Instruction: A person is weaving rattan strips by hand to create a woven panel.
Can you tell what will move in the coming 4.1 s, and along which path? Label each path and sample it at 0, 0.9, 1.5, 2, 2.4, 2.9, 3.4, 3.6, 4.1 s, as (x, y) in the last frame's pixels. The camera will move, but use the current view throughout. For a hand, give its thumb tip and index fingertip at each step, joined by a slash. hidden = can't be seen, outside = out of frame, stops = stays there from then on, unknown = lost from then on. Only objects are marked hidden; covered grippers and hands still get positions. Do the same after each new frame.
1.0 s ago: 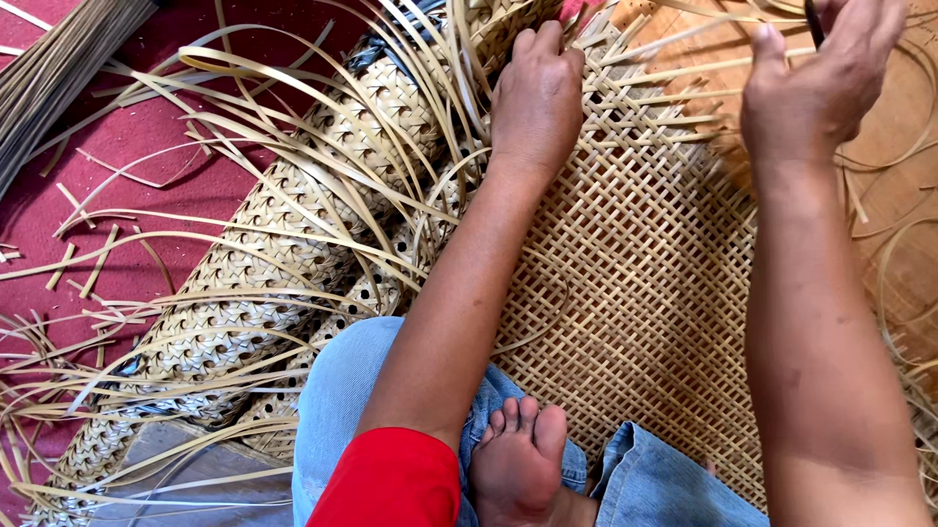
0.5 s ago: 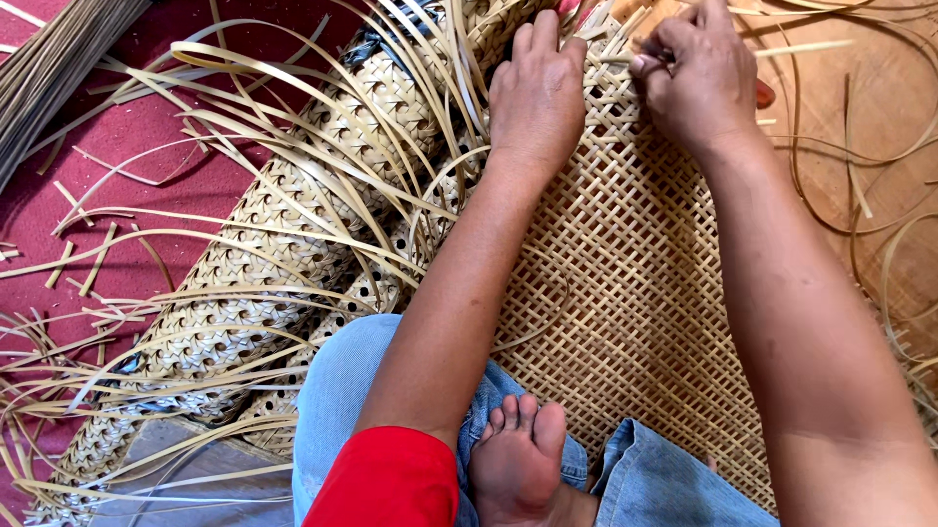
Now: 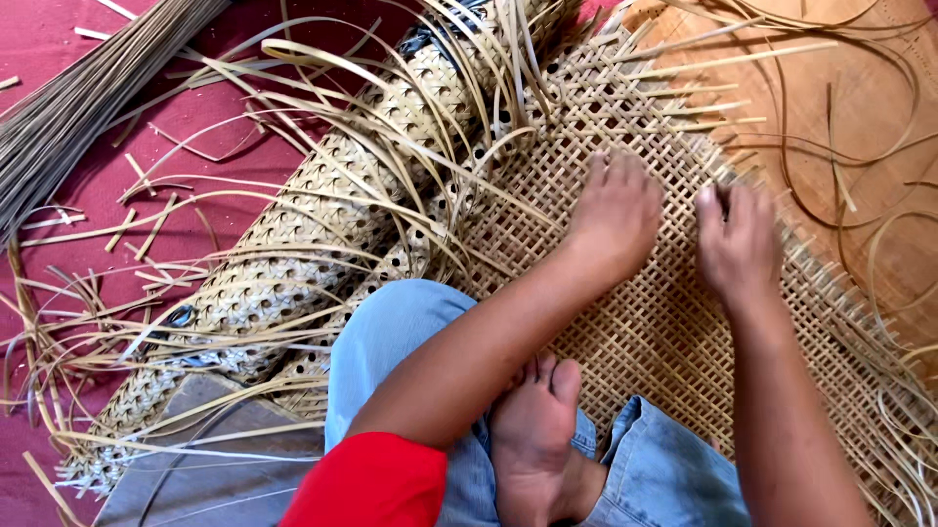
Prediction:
red-handled weaving tool: (724, 202) (659, 377) (654, 372) (651, 375) (667, 371) (630, 388) (586, 337) (502, 277) (450, 210)
left hand: (630, 217)/(639, 177) (514, 202)/(485, 168) (488, 175)/(490, 186) (470, 178)/(480, 189) (503, 158)/(494, 163) (506, 162)/(505, 168) (440, 159)/(375, 90) (439, 174)/(360, 98) (439, 149)/(366, 99)
right hand: (703, 194)/(709, 204) (633, 371)/(650, 363) (633, 370)/(651, 365) (630, 368)/(646, 365) (649, 363)/(655, 359) (630, 301)/(617, 324) (564, 278)/(550, 259) (482, 219)/(486, 178) (443, 159)/(445, 153)

